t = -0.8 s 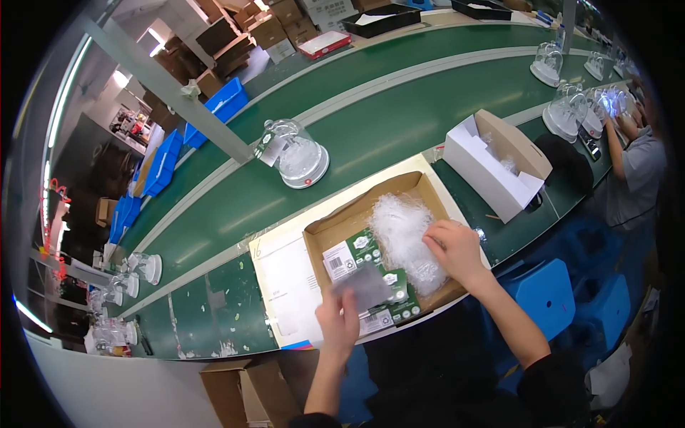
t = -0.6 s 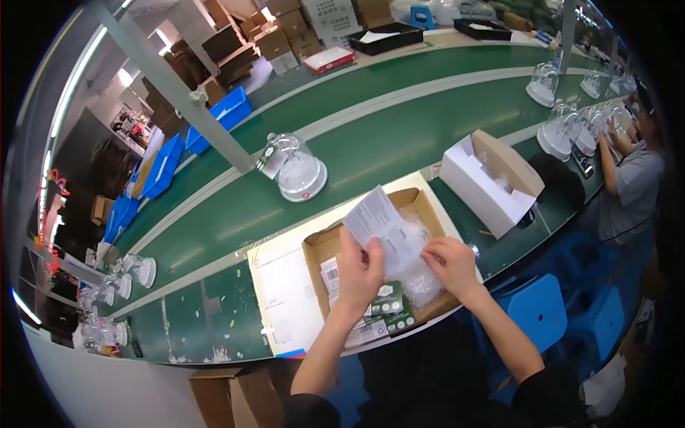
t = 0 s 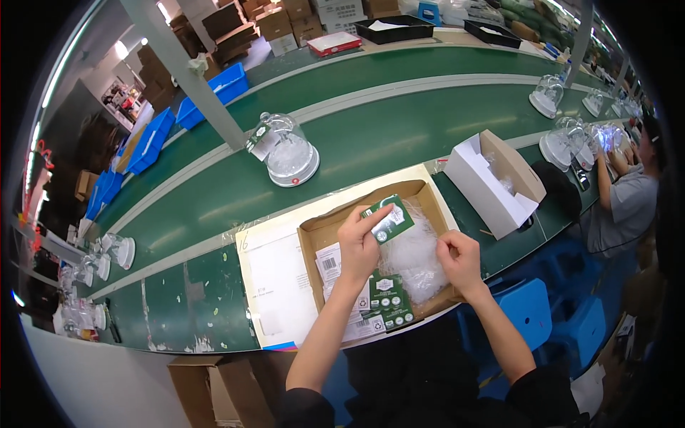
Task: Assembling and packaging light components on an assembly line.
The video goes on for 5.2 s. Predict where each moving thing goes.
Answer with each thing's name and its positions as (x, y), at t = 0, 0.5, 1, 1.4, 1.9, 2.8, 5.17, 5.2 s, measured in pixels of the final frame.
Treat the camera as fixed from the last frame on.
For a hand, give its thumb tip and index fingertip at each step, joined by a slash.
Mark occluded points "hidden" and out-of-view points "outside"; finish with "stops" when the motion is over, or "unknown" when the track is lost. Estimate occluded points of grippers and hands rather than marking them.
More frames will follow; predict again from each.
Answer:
green and white printed hang tag: (389, 218) (384, 206) (387, 220) (378, 220) (385, 225) (373, 226) (386, 234) (388, 234)
left hand: (367, 225)/(386, 202) (371, 226)/(382, 194) (384, 215)/(381, 199) (370, 216)/(364, 203) (381, 217)/(380, 210) (373, 216)/(370, 208) (371, 218)/(382, 212) (374, 220)/(384, 214)
right hand: (440, 242)/(442, 247) (445, 241)/(446, 247) (445, 242)/(444, 252) (442, 245)/(440, 249) (446, 239)/(440, 248) (389, 217)/(389, 211) (393, 214)/(393, 209) (393, 214)/(394, 209)

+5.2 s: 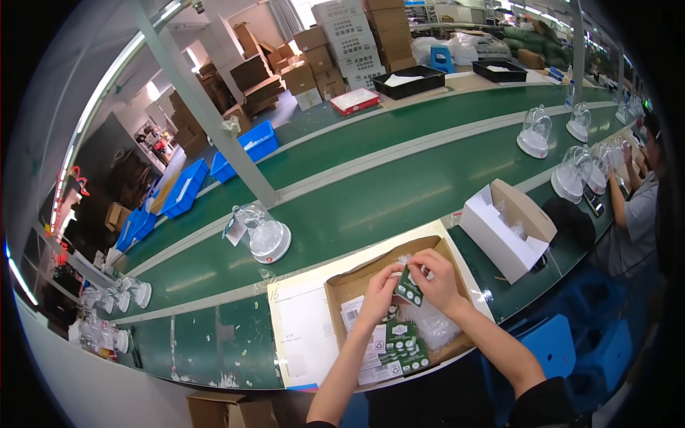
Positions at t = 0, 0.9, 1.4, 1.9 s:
left hand: (396, 274)/(405, 269) (401, 279)/(401, 287) (402, 276)/(401, 280) (396, 273)/(396, 275)

